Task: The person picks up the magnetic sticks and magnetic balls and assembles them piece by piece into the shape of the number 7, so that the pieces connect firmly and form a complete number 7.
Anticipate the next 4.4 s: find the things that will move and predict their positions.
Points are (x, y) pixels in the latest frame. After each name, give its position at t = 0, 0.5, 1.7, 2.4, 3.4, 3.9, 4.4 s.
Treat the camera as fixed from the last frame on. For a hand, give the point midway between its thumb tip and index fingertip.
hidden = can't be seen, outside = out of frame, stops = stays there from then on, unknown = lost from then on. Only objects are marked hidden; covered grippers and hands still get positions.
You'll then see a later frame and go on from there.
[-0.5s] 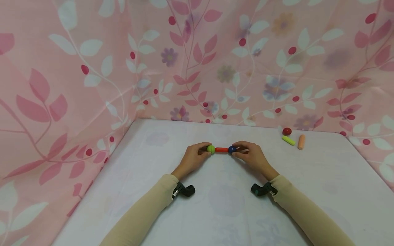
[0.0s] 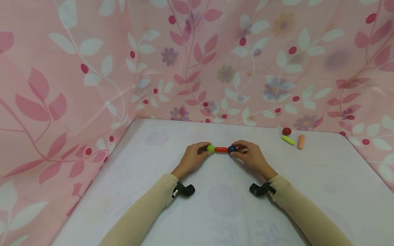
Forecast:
right hand: (231, 151) (230, 150) (248, 144) (259, 143) (277, 138) (289, 137) (298, 136)

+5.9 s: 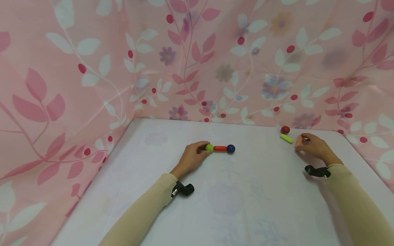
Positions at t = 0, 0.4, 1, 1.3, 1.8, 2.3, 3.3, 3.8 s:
peach magnetic stick: (299, 142) (299, 142) (299, 142) (299, 143) (299, 143) (299, 144) (299, 142) (290, 139)
right hand: (300, 143) (299, 143) (299, 144) (299, 144) (299, 144) (299, 144) (298, 142) (290, 138)

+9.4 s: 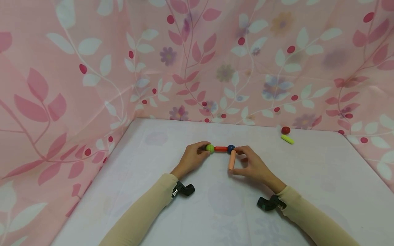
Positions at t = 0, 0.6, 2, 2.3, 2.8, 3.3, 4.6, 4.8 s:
left hand: (209, 148) (209, 149) (209, 148) (209, 148) (209, 149) (209, 145) (224, 158) (225, 158)

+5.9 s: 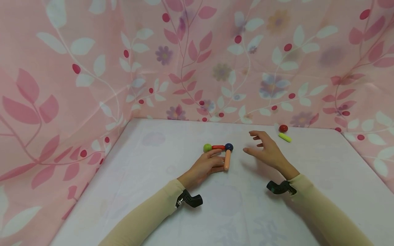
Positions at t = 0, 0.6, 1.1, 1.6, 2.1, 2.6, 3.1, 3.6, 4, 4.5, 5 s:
lime green magnetic stick: (285, 137) (285, 137) (285, 137) (285, 137) (284, 138) (283, 139) (283, 139) (282, 140) (279, 140) (276, 139) (271, 140)
right hand: (246, 142) (258, 139) (271, 133) (281, 132) (284, 138) (283, 141) (281, 140) (280, 141) (277, 141) (273, 141) (269, 141)

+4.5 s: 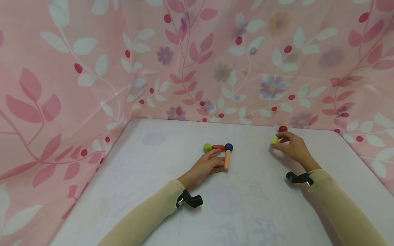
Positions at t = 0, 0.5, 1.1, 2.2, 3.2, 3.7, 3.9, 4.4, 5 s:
lime green magnetic stick: (275, 139) (270, 141) (265, 142) (256, 148) (242, 158) (237, 162) (236, 165) (231, 169) (226, 172)
right hand: (273, 141) (269, 142) (263, 144) (254, 150) (241, 159) (235, 164) (234, 166) (229, 171) (225, 175)

